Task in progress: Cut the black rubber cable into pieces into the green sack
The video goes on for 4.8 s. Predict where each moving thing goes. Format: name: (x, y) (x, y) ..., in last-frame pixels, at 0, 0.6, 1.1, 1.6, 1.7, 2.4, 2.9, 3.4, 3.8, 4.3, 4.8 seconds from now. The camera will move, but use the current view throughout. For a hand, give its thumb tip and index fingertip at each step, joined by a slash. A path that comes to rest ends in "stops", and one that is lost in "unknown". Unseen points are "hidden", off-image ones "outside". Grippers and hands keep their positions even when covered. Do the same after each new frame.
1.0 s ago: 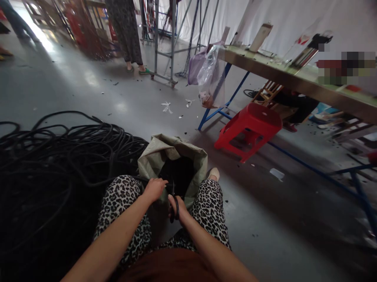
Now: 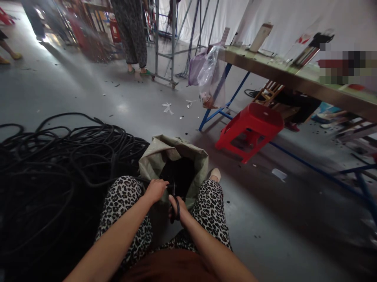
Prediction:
black-handled scissors: (176, 205) (176, 204) (177, 207) (183, 199) (184, 198) (201, 197) (189, 200) (188, 199) (182, 206) (183, 206) hidden
black rubber cable: (169, 185) (170, 186) (171, 186) (166, 171) (160, 159) (185, 190) (176, 198) (168, 190) (167, 187) (170, 187) (170, 188)
left hand: (165, 187)/(169, 185) (166, 187)/(170, 185) (167, 188)/(171, 186) (163, 173)/(165, 170) (159, 163)/(160, 158) (184, 192)/(185, 188) (173, 202)/(177, 196) (162, 194)/(166, 189) (163, 191)/(166, 187) (164, 191)/(169, 187) (165, 192)/(169, 188)
right hand: (170, 195)/(170, 200) (170, 194)/(172, 199) (171, 198)/(173, 203) (175, 191)/(178, 197) (176, 191)/(179, 197) (199, 186)/(194, 191) (180, 193)/(182, 196) (180, 193)/(183, 195) (175, 200)/(177, 201) (175, 199)/(176, 200) unknown

